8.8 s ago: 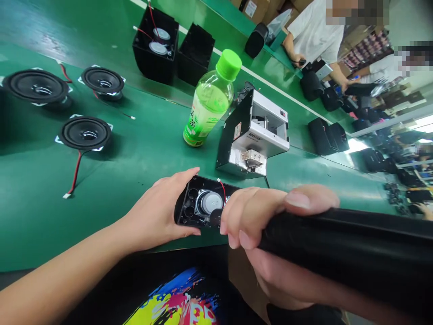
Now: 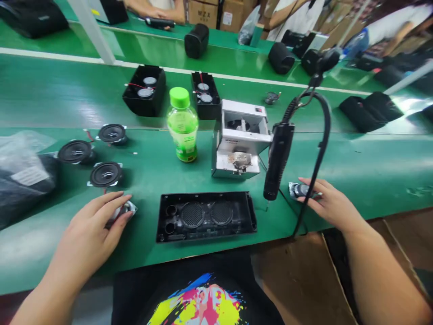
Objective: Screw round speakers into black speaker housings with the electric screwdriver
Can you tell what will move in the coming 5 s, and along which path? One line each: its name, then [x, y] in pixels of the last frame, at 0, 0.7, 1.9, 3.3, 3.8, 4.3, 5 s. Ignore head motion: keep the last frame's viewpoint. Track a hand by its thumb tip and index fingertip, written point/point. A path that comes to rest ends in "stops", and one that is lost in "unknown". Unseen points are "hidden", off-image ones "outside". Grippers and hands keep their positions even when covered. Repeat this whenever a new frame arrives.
black electric screwdriver: [278, 161] [278, 161] [278, 161] [391, 117] [297, 121] [336, 148] hidden
black speaker housing: [206, 217] [206, 217] [206, 217] [200, 212] [212, 217] [202, 216] [192, 217]
round speaker with red wire: [302, 190] [248, 221] [223, 212] [223, 210] [229, 213] [224, 211] [223, 213]
round speaker with red wire: [122, 213] [187, 218] [193, 214] hidden hidden hidden hidden
left hand: [125, 210]/[126, 199] [177, 226]/[184, 213] [181, 220]/[195, 218] [209, 216]/[219, 206] [229, 226]/[224, 206] [221, 224]/[222, 205] [213, 218]/[221, 209]
right hand: [295, 196]/[297, 187] [250, 238]/[244, 211] [226, 223]/[223, 210] outside/[333, 116] [380, 91]/[271, 107] unknown

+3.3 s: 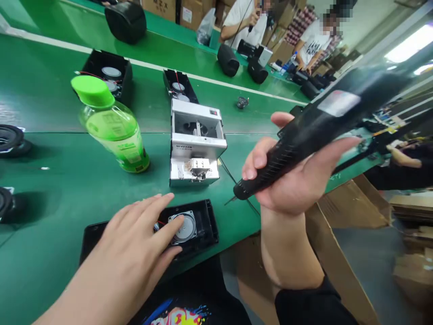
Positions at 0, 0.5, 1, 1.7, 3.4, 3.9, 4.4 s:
black electric screwdriver: [315, 128] [219, 133] [262, 168] hidden [229, 177] [249, 171] [277, 162]
black speaker housing: [152, 237] [173, 235] [160, 237] [143, 244] [145, 240] [148, 237] [152, 238]
round speaker with red wire: [183, 227] [192, 226] [187, 225] stops
left hand: [165, 238]/[178, 222] [193, 240]/[187, 219] [184, 239]/[184, 218] [173, 237]/[182, 224] [175, 238]/[183, 226] [177, 236]/[183, 222] [176, 234]/[182, 219]

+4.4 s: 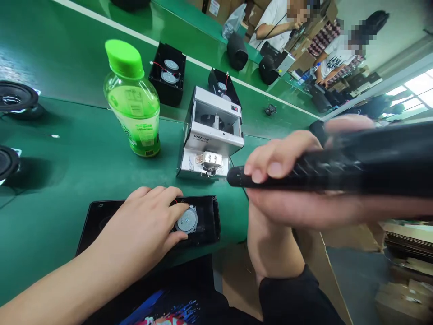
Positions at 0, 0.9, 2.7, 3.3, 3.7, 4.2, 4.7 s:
black electric screwdriver: [338, 164] [278, 250] [313, 112] [197, 186] [196, 180] [149, 246] [175, 218]
round speaker with red wire: hidden hidden [140, 219] [138, 227] stops
left hand: [175, 226]/[184, 212] [175, 228]/[182, 215] [168, 247]/[188, 227] [168, 272]/[188, 245] [171, 270]/[188, 244] [172, 265]/[187, 246] [173, 262]/[189, 237]

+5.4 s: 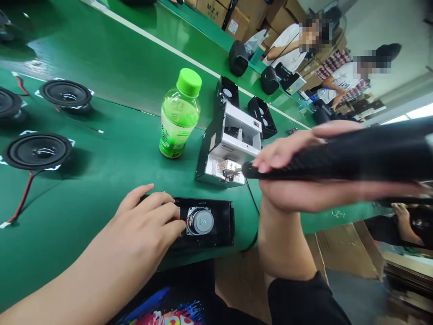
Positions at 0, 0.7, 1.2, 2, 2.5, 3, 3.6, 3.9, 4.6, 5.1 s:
black electric screwdriver: [345, 158] [362, 182] hidden [290, 302] hidden hidden [282, 287] [298, 314] hidden outside
left hand: [173, 224]/[181, 236] [185, 220]/[194, 197] [209, 232]/[208, 238] [167, 217]/[181, 195] [165, 217]/[184, 195] [163, 216]/[184, 196] [167, 223]/[190, 208] [185, 248]/[191, 259] [188, 246]/[182, 255] [168, 225]/[176, 213]

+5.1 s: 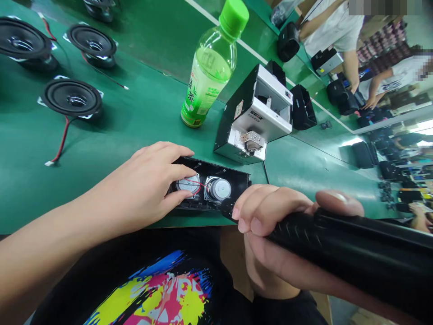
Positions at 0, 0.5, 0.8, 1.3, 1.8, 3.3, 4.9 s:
black electric screwdriver: [338, 248] [318, 241] [314, 254] [315, 294] hidden [341, 104] hidden
left hand: [188, 186]/[194, 179] [192, 185]/[196, 179] [192, 186]/[196, 180] [187, 190]/[195, 182] [174, 186]/[190, 176] [183, 184]/[193, 180] unknown
right hand: [262, 230]/[327, 203] [284, 217]/[305, 195] [248, 240]/[255, 226] [242, 246]/[242, 242] unknown

